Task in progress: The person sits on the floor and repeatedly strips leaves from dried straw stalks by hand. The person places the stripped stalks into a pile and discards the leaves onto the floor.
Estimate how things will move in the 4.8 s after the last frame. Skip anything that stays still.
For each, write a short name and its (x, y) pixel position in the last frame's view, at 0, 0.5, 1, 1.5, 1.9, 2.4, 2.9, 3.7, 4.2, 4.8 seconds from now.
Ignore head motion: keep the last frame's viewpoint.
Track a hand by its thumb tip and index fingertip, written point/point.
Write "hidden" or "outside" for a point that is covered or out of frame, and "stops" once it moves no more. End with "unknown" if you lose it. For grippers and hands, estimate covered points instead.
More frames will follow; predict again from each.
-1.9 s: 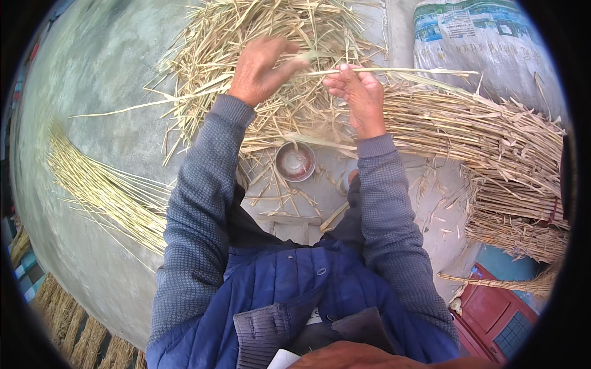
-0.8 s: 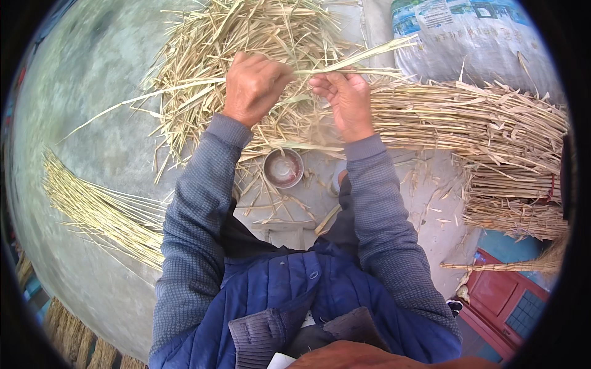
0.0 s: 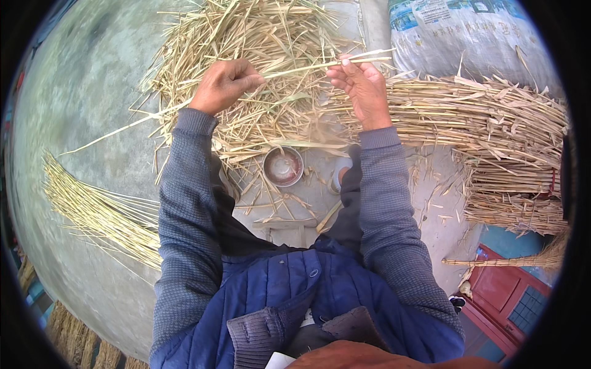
long dried straw stalk: (231, 86) (237, 97) (235, 88) (219, 94) (216, 100) (219, 94) (211, 98) (119, 153) (116, 260) hidden
left hand: (261, 81)/(252, 81) (299, 81)/(293, 78) (225, 50)/(212, 40) (281, 80)/(273, 82) (304, 78)/(301, 80) (239, 50)/(232, 54) (272, 81)/(265, 81) (197, 112)/(186, 112) (153, 275)/(145, 263) (180, 245)/(176, 245)
right hand: (345, 60)/(340, 63) (329, 66)/(320, 66) (336, 66)/(329, 63) (350, 60)/(342, 67) (331, 71)/(326, 71) (335, 74)/(328, 74) (341, 60)/(334, 63) (308, 65)/(331, 49) (317, 97)/(329, 88) (410, 98)/(410, 98)

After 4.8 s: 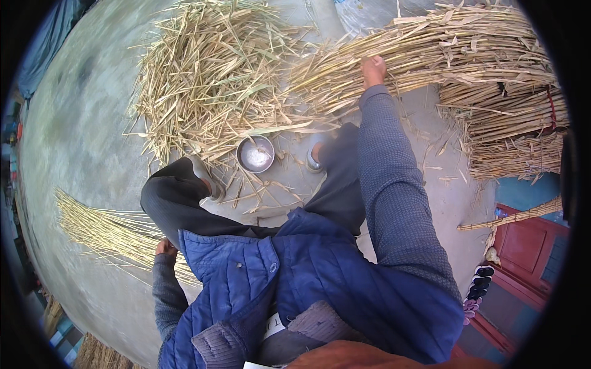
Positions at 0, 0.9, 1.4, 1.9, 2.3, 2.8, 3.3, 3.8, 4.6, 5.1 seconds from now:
long dried straw stalk: (392, 61) (368, 20) (305, 28) (293, 35) (300, 38) (286, 42) (285, 34) (298, 27) (267, 32) (247, 37)
left hand: (174, 243)/(172, 243) (141, 212)/(136, 210) (214, 88)/(205, 79) (233, 76)/(231, 72) (237, 82)/(237, 78) (178, 70)/(177, 73) (219, 75)/(218, 71) (214, 69)/(209, 65) (210, 72)/(203, 70) (210, 72)/(201, 63)
right hand: (359, 57)/(362, 58) (355, 17)/(357, 19) (277, 35)/(279, 31) (270, 38)/(272, 37) (268, 45)/(269, 42) (276, 43)/(277, 41) (268, 34)/(272, 35) (244, 42)/(249, 46) (233, 44)/(235, 44) (233, 35)/(237, 40)

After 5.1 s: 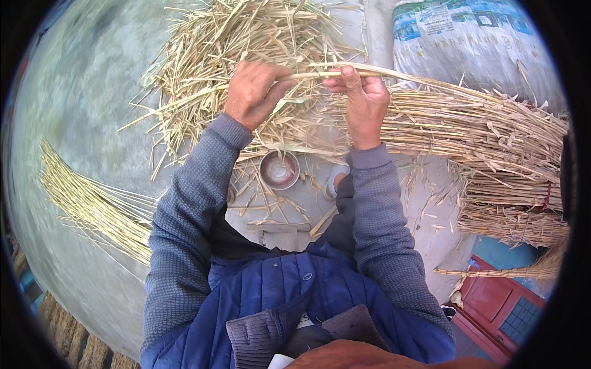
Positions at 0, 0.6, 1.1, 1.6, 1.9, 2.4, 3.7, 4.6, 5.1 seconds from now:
long dried straw stalk: (356, 73) (344, 72) (335, 70) (333, 72) (330, 72) (329, 72) (339, 72) (326, 82) (314, 73)
left hand: (291, 88)/(286, 74) (185, 48)/(176, 43) (252, 83)/(248, 75) (220, 66)/(218, 64) (244, 87)/(241, 85) (248, 90)/(237, 87) (214, 92)/(207, 87) (189, 40)/(183, 41) (245, 89)/(243, 83)
right hand: (347, 67)/(340, 68) (349, 63)/(344, 68) (349, 60)/(344, 64) (350, 64)/(343, 65) (350, 64)/(344, 65) (348, 64)/(343, 64) (340, 69)/(337, 66) (317, 81)/(317, 77) (327, 72)/(326, 67)

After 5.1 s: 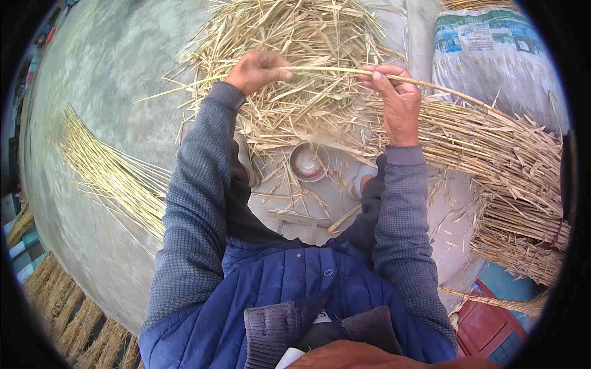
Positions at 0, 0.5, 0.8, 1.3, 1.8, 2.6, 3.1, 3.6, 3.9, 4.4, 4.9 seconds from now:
long dried straw stalk: (362, 72) (369, 73) (360, 66) (361, 67) (365, 68) (349, 78) (341, 74) (342, 70) (344, 65) (339, 73) (331, 75)
left hand: (290, 77)/(288, 71) (251, 43)/(248, 43) (286, 73)/(281, 60) (237, 37)/(234, 37) (279, 67)/(272, 64) (316, 71)/(312, 64) (279, 60)/(277, 58) (304, 65)/(298, 52) (303, 66)/(298, 62) (338, 80)/(332, 71) (235, 26)/(228, 23)
right hand: (377, 74)/(376, 68) (387, 73)/(385, 70) (382, 65)/(381, 63) (386, 66)/(384, 67) (380, 67)/(376, 65) (359, 78)/(359, 74) (379, 76)/(377, 72) (366, 68)/(363, 69) (375, 71)/(371, 68) (368, 73)/(362, 72) (374, 78)/(371, 76)

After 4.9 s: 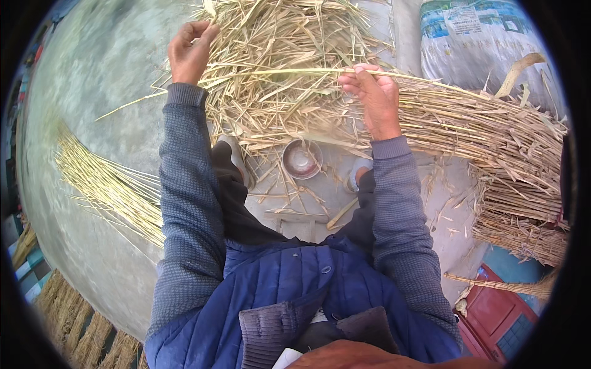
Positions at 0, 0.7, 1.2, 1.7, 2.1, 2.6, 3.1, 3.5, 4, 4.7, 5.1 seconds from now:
long dried straw stalk: (314, 70) (313, 68) (317, 66) (310, 64) (313, 68) (299, 61) (303, 64) (297, 60) (291, 68) (249, 75) (249, 72)
left hand: (214, 29)/(207, 27) (253, 41)/(248, 39) (297, 71)/(291, 65) (331, 74)/(327, 64) (217, 12)/(213, 10) (279, 66)/(275, 62) (262, 41)/(256, 38) (275, 63)/(270, 59) (307, 72)/(301, 62) (333, 76)/(322, 70) (332, 69)/(324, 68)
right hand: (358, 69)/(355, 67) (364, 69)/(362, 62) (358, 66)/(353, 62) (358, 61)/(354, 62) (368, 62)/(365, 65) (359, 61)/(358, 58) (360, 61)/(357, 58) (359, 59)/(357, 57) (346, 61)/(343, 60) (375, 65)/(373, 64) (373, 66)/(370, 64)

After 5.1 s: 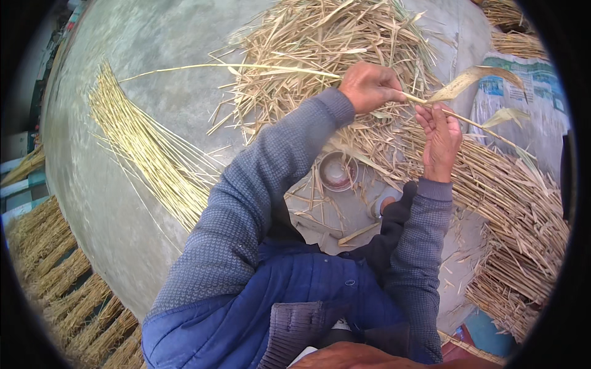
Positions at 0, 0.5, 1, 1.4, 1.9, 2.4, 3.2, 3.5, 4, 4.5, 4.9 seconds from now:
long dried straw stalk: (323, 74) (361, 87) (373, 92) (367, 96) (371, 101) (375, 83) (354, 84) (351, 86) (342, 85) stops
left hand: (401, 98)/(394, 95) (373, 66)/(364, 53) (365, 94)/(359, 86) (403, 110)/(396, 105) (375, 47)/(371, 46) (370, 84)/(363, 77) (383, 102)/(368, 92) (388, 100)/(385, 97) (363, 68)/(354, 59) (360, 52)/(355, 50) (312, 37)/(301, 28)
right hand: (437, 108)/(434, 105) (436, 105)/(432, 104) (457, 112)/(448, 117) (448, 112)/(442, 113) (447, 119)/(440, 117) (453, 116)/(445, 115) (444, 110)/(441, 103) (434, 105)/(430, 102) (434, 105)/(429, 103) (438, 105)/(434, 106) (443, 109)/(442, 106)

